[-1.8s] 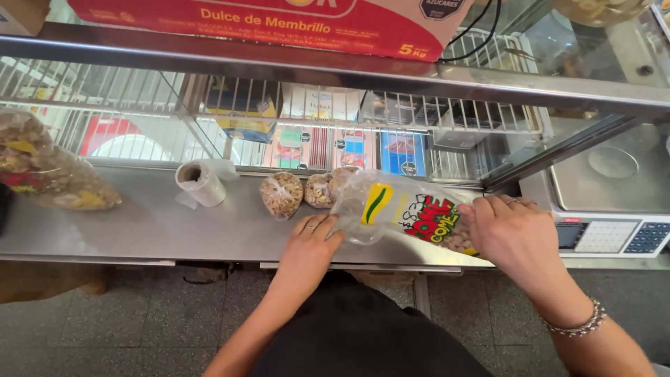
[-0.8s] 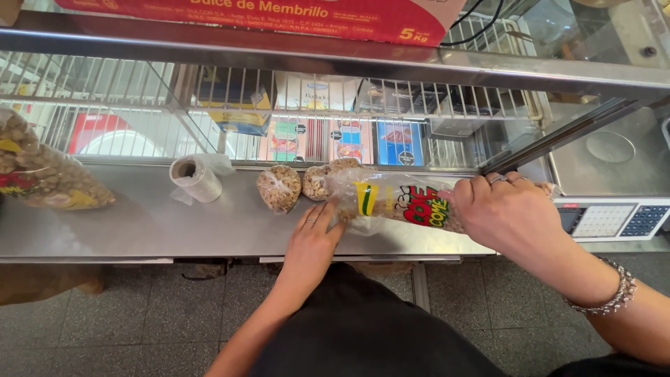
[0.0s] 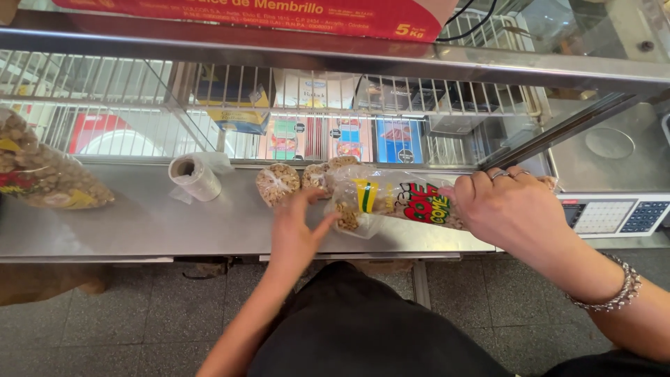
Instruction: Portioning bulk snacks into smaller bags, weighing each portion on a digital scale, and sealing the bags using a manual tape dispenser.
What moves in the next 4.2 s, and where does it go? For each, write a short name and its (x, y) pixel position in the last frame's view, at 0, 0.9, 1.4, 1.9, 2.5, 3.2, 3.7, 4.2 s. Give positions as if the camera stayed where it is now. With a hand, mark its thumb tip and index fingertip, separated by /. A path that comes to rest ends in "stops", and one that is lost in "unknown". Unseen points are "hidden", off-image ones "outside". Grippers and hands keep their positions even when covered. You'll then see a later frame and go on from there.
printed yellow and red bulk snack bag: (410, 201) (410, 205) (409, 208) (411, 208) (414, 206) (414, 206) (426, 206) (447, 199)
left hand: (342, 218)/(323, 193) (336, 183)/(338, 176) (336, 180)/(339, 175) (341, 178)/(342, 173) (341, 184)/(343, 177) (341, 177)/(344, 173) (365, 174)/(363, 167) (475, 161)/(461, 160)
right hand: (439, 193)/(485, 205) (436, 197)/(480, 206) (437, 203)/(481, 212) (438, 203)/(486, 218) (445, 198)/(489, 213) (441, 200)/(483, 213) (473, 196)/(498, 211) (494, 192)/(476, 212)

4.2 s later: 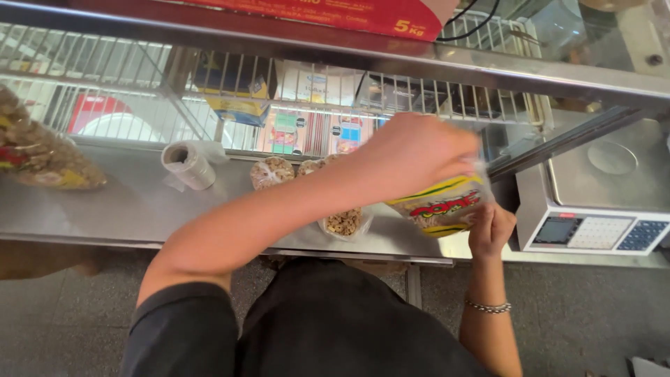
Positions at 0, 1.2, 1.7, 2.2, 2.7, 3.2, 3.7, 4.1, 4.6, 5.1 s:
printed yellow and red bulk snack bag: (442, 205) (460, 160) stops
small clear portion bag: (343, 222) (353, 213) (360, 215) (366, 210) (350, 214) (354, 215) (353, 221) (343, 241) (331, 245) (335, 228)
left hand: (470, 169)/(456, 167) (340, 211)/(342, 214) (366, 218)/(370, 214) outside (306, 220)/(312, 224) (318, 222)/(317, 227) (320, 224)/(316, 219) (328, 248)/(327, 269) (334, 239)/(335, 243) (333, 229)/(324, 224)
right hand: (491, 202)/(472, 221) (458, 221)/(463, 207) (463, 225)/(466, 210) (463, 226)/(463, 211) (374, 222)/(370, 223) (375, 209)/(381, 215) (375, 236)/(379, 230) (363, 251)/(370, 248) (335, 253)/(332, 250) (337, 217)/(337, 218)

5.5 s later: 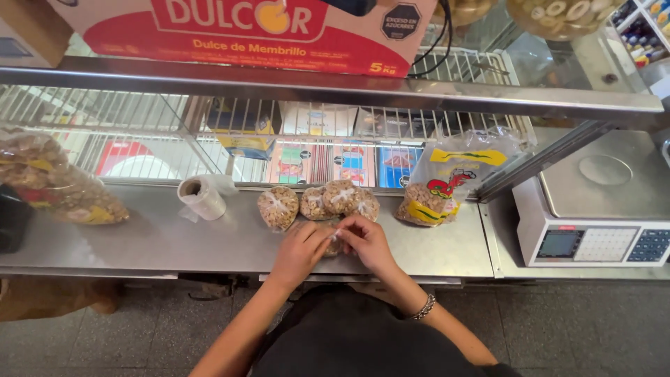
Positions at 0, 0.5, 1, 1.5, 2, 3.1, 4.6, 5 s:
small clear portion bag: (333, 240) (329, 262) (323, 274) (333, 256) (330, 262) (336, 254) (335, 268) (338, 263)
left hand: (330, 238)/(334, 229) (324, 255)/(324, 255) (323, 264)/(323, 268) (321, 254)/(321, 252) (331, 241)/(327, 240) (330, 251)/(333, 248) (342, 254)/(344, 243) (344, 252)/(342, 247)
right hand: (337, 231)/(337, 229) (331, 260)/(330, 226) (328, 260)/(321, 246) (343, 244)/(344, 243) (332, 249)/(327, 249) (340, 244)/(336, 242) (346, 245)/(341, 247) (351, 241)/(349, 244)

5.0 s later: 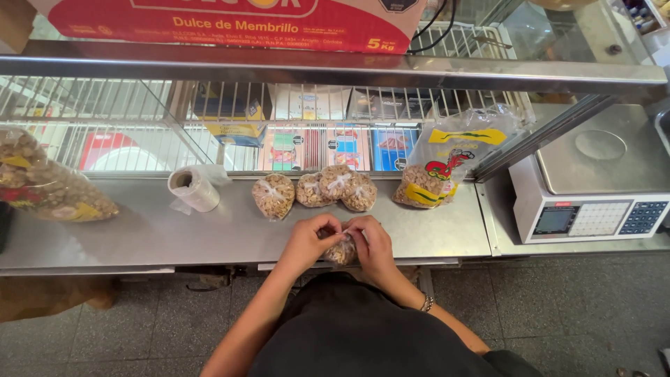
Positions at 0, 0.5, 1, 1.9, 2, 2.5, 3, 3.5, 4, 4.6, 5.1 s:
small clear portion bag: (339, 249) (336, 244) (332, 247) (339, 238) (318, 220) (284, 184) stops
roll of clear plastic bags: (194, 190) (194, 190) (194, 190) (194, 190) (194, 190) (194, 190) (259, 227) (300, 256) (310, 265) (322, 239) (201, 201)
small clear portion bag: hidden hidden hidden hidden hidden hidden hidden (348, 240) (371, 253) (353, 269) (373, 232)
left hand: (344, 239)/(342, 234) (337, 230)/(344, 223) (332, 229)/(332, 234) (343, 253)/(341, 221) (331, 232)/(313, 206) (229, 202)/(162, 194) (280, 245)/(256, 215) (283, 251)/(318, 239) (316, 254)/(323, 246) (342, 258)/(326, 219) (233, 199)/(185, 192)
right hand: (351, 228)/(350, 230) (342, 226)/(345, 223) (335, 238)/(339, 233) (366, 232)/(362, 226) (370, 231)/(364, 227) (367, 234)/(363, 230) (332, 257)/(343, 204) (369, 220)/(359, 231) (420, 221)/(406, 237) (358, 246)/(360, 261) (396, 220)/(390, 226)

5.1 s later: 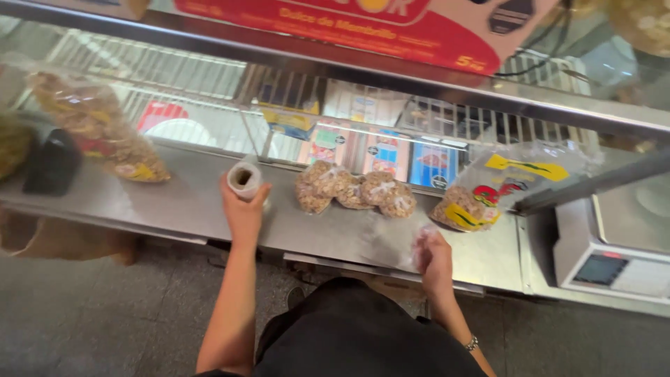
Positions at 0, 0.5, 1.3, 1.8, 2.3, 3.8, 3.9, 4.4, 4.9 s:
printed yellow and red bulk snack bag: (500, 188) (500, 188) (500, 188) (500, 188) (500, 188) (492, 192) (487, 193) (462, 228) (451, 233)
small clear portion bag: (403, 243) (383, 254) (396, 246) (400, 272) (399, 285) (400, 229) (398, 227) (399, 236) (401, 242)
left hand: (274, 185)/(231, 170) (379, 255)/(381, 257) (389, 284)/(396, 278) (383, 273)/(375, 277) (379, 297)/(370, 286) (381, 249)/(381, 242) (381, 246)/(381, 238) (375, 246)/(380, 241) (375, 246)/(381, 241)
right hand: (429, 236)/(422, 240) (384, 248)/(399, 268) (407, 244)/(407, 229) (414, 271)/(406, 268) (399, 300)/(422, 294) (532, 220)/(514, 228) (539, 222)/(521, 233) (519, 235)/(542, 260) (492, 243)/(524, 259)

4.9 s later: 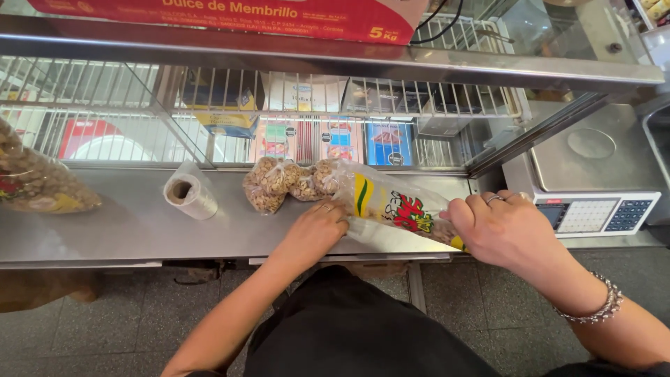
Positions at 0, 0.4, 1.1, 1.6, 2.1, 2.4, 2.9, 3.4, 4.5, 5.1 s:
printed yellow and red bulk snack bag: (403, 209) (397, 211) (388, 214) (397, 217) (416, 214) (420, 206) (431, 178) (443, 158) stops
small clear portion bag: (361, 226) (361, 229) (342, 221) (342, 221) (342, 221) (342, 221) (342, 221) (342, 221) (336, 228) (341, 232)
left hand: (337, 235)/(342, 229) (336, 233)/(342, 228) (332, 198)/(318, 162) (337, 197)/(338, 183) (369, 191)/(370, 185) (403, 174)/(395, 175) (510, 115)/(501, 132) (338, 191)/(354, 193) (318, 251)/(322, 244) (333, 228)/(341, 223)
right hand: (442, 213)/(473, 222) (436, 219)/(472, 227) (432, 223)/(452, 226) (442, 217)/(459, 225) (467, 216)/(474, 223) (472, 208)/(466, 219) (440, 193)/(436, 185) (440, 221)/(448, 210) (360, 238)/(356, 236) (386, 238)/(376, 233)

